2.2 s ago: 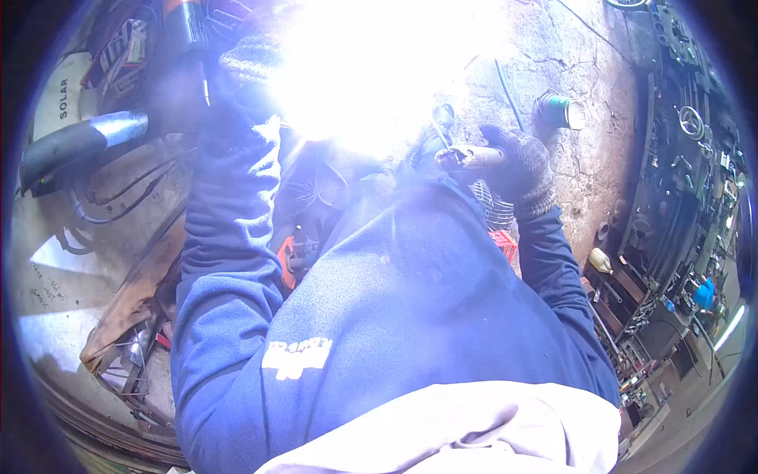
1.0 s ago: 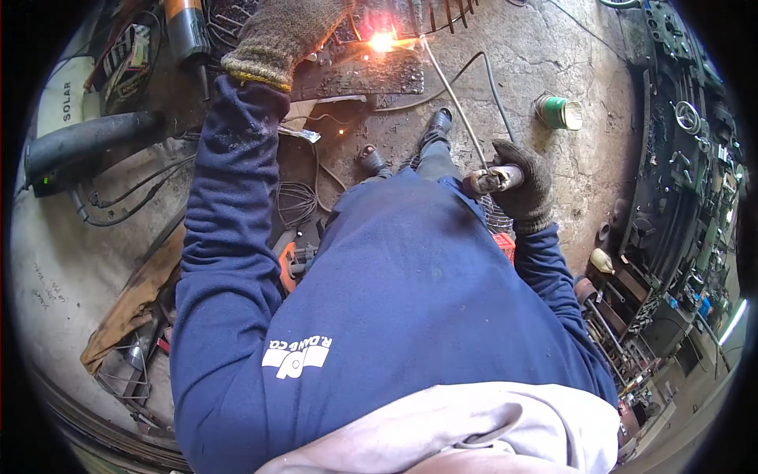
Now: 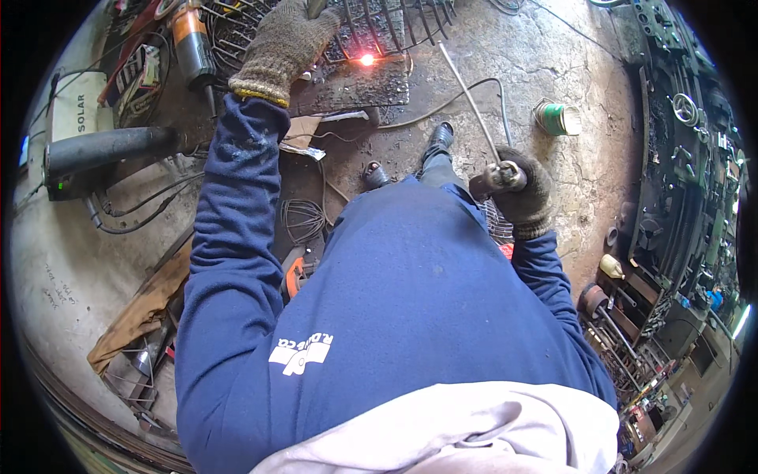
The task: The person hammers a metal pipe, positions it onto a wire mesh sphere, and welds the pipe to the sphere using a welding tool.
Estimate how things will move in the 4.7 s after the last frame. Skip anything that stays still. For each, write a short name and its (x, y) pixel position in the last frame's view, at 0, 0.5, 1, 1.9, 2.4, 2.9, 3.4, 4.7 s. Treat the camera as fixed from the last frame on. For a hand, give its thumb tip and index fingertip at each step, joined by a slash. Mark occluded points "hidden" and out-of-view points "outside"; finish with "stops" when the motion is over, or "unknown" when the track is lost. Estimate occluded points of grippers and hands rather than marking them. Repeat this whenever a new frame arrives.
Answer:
welding electrode holder with rod: (499, 179) (463, 172) (461, 166) (460, 156) (467, 172) (462, 160) (460, 154) (512, 157)
right hand: (494, 176)/(500, 154) (463, 179)/(468, 147) (463, 171)/(466, 143) (463, 165)/(468, 140) (462, 177)/(468, 142) (462, 167)/(468, 139) (457, 160)/(461, 147) (523, 147)/(513, 136)

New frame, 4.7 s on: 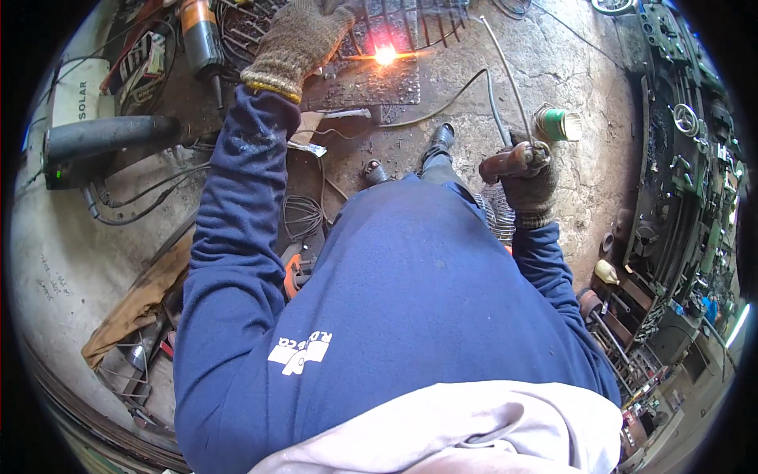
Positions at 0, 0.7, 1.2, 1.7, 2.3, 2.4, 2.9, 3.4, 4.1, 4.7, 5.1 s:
welding electrode holder with rod: (516, 161) (469, 167) (459, 153) (459, 150) (510, 168) (517, 168) (620, 73) hidden hidden hidden hidden
short metal pipe: (328, 6) (328, 9) hidden hidden hidden (334, 1) (327, 8) (308, 25) (345, 319) (342, 278) (330, 214)
left hand: (349, 7)/outside (348, 9)/outside (352, 4)/outside (368, 1)/outside (354, 6)/(344, 0) (354, 4)/outside (347, 12)/(327, 1) (333, 27)/(308, 7) (353, 293)/(333, 301) (357, 255)/(339, 271) (344, 188)/(325, 193)
right hand: (528, 152)/(519, 141) (468, 172)/(475, 147) (459, 164)/(462, 141) (455, 165)/(461, 147) (487, 171)/(502, 150) (513, 169)/(512, 154) (583, 67)/(588, 58) unknown

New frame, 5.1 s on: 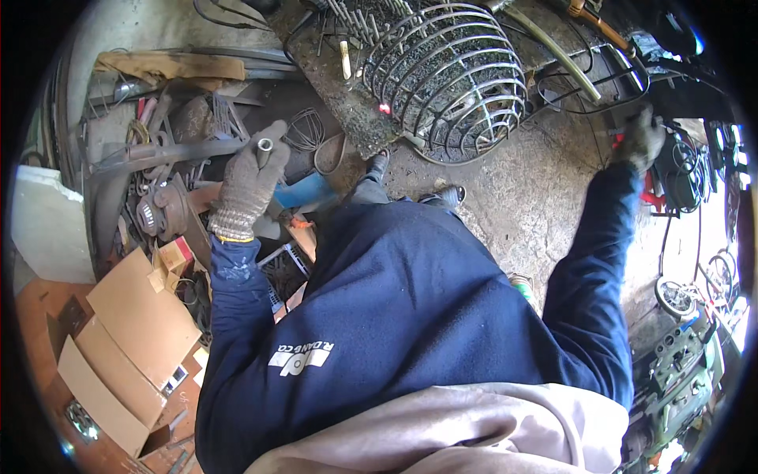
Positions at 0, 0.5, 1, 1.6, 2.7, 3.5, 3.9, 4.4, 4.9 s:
short metal pipe: (263, 154) (325, 152) (278, 156) (332, 170) (404, 162) (406, 169) (409, 167) (406, 169) (354, 200)
steel hammer: (539, 36) (539, 36) (534, 103) (510, 216) (396, 270) (376, 268) (374, 280) (370, 306) (376, 284)
left hand: (283, 151)/(279, 141) (339, 150)/(361, 128) (286, 158)/(303, 138) (321, 245)/(338, 246) (400, 226)/(405, 226) (405, 204)/(409, 203) (408, 205)/(414, 203) (409, 195)/(414, 194) (345, 237)/(348, 238)
right hand: (641, 106)/(641, 111) (579, 136)/(596, 132) (549, 58)/(566, 49) (482, 200)/(502, 196) (382, 250)/(392, 250) (366, 259)/(376, 247) (364, 262)/(379, 255) (374, 289)/(386, 275) (364, 263)/(376, 259)

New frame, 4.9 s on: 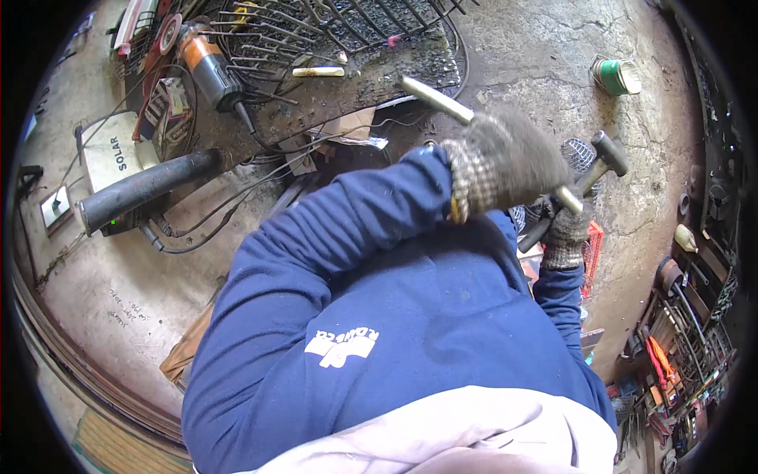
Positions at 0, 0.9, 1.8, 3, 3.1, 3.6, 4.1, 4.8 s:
short metal pipe: (497, 135) (295, 8) outside outside outside outside outside (207, 88)
steel hammer: (589, 178) (559, 159) (541, 155) (522, 157) (503, 152) (467, 65) (466, 84) (529, 172)
left hand: (538, 167)/(540, 165) (316, 2)/(309, 4) (328, 2)/(312, 3) outside outside outside (326, 2)/outside (221, 30)/(213, 11)
right hand: (563, 178)/(561, 166) (533, 162)/(531, 158) (518, 165)/(523, 172) (512, 176)/(521, 150) (500, 170)/(505, 134) (473, 96)/(484, 85) (477, 111)/(491, 102) (521, 191)/(535, 181)

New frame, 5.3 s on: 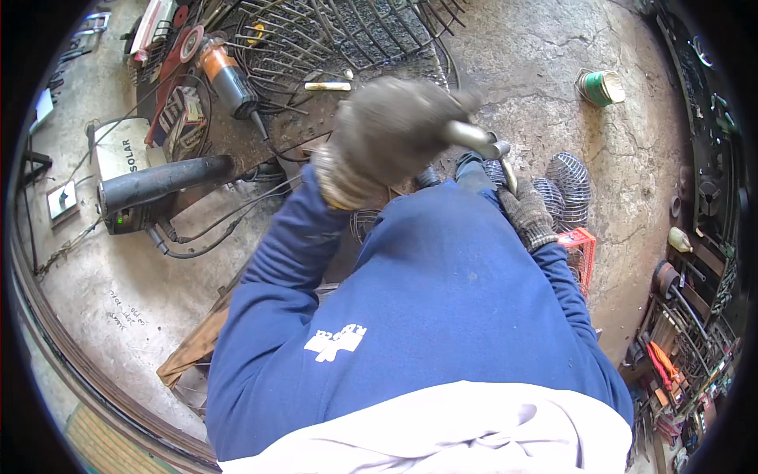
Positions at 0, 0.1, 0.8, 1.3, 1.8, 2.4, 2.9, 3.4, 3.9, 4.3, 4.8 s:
short metal pipe: (438, 128) (438, 139) (374, 79) outside outside hidden hidden hidden outside outside outside
steel hammer: (508, 173) (510, 172) (513, 170) (536, 142) (505, 114) (475, 121) (454, 112) (450, 107) stops
wire mesh sphere cage: (385, 21) (385, 21) (385, 21) (382, 16) (388, 6) (386, 19) (388, 23) (384, 18) (389, 12) (390, 6) (385, 5)
left hand: (461, 130)/(472, 99) (478, 152)/(501, 132) (424, 79)/(419, 54) outside outside (365, 1)/outside (368, 2)/outside (369, 2)/outside (371, 2)/outside outside outside
right hand: (502, 191)/(513, 181) (503, 191)/(513, 179) (505, 192)/(519, 182) (518, 153)/(517, 143) (493, 125)/(490, 118) (451, 136)/(457, 128) (432, 128)/(432, 121) (426, 122)/(427, 124) (431, 120)/(435, 137) (432, 116)/(438, 131) (432, 115)/(443, 133)

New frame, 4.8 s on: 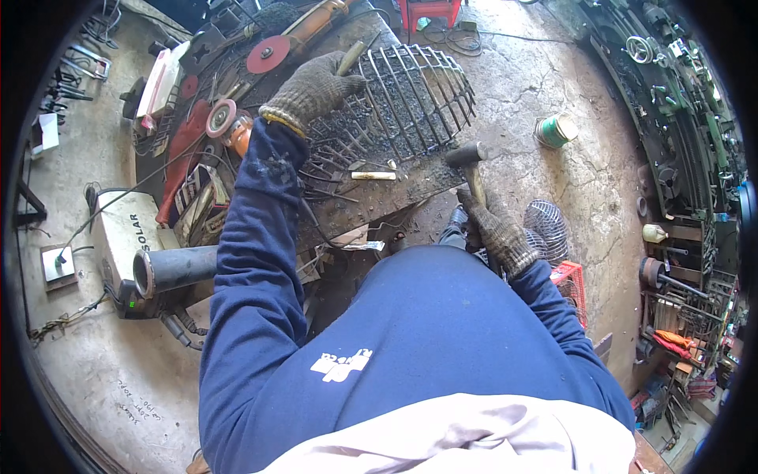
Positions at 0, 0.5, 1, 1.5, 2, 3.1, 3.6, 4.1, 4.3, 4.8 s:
short metal pipe: (346, 65) (341, 66) (322, 67) (337, 69) hidden hidden hidden hidden hidden hidden
steel hammer: (475, 184) (473, 184) (470, 183) (472, 188) (467, 193) (448, 182) (461, 182) (481, 190) (452, 184) (458, 182)
wire mesh sphere cage: (412, 100) (412, 99) (401, 108) (409, 112) (404, 125) (408, 124) (416, 128) (427, 132) stops
left hand: (364, 83)/(356, 71) (362, 83)/(351, 74) (348, 85)/(333, 66) (360, 86)/(348, 63) (413, 97)/(419, 54) (422, 115)/(429, 54) (409, 116)/(424, 47) (407, 115)/(419, 47) (411, 115)/(424, 48) (406, 114)/(418, 48)
right hand: (462, 195)/(466, 209) (466, 203)/(465, 209) (471, 203)/(465, 202) (463, 200)/(459, 200) (453, 197)/(452, 198) (435, 188)/(428, 193) (452, 183)/(436, 186) (473, 185)/(453, 182) (448, 186)/(437, 186) (461, 180)/(440, 183)

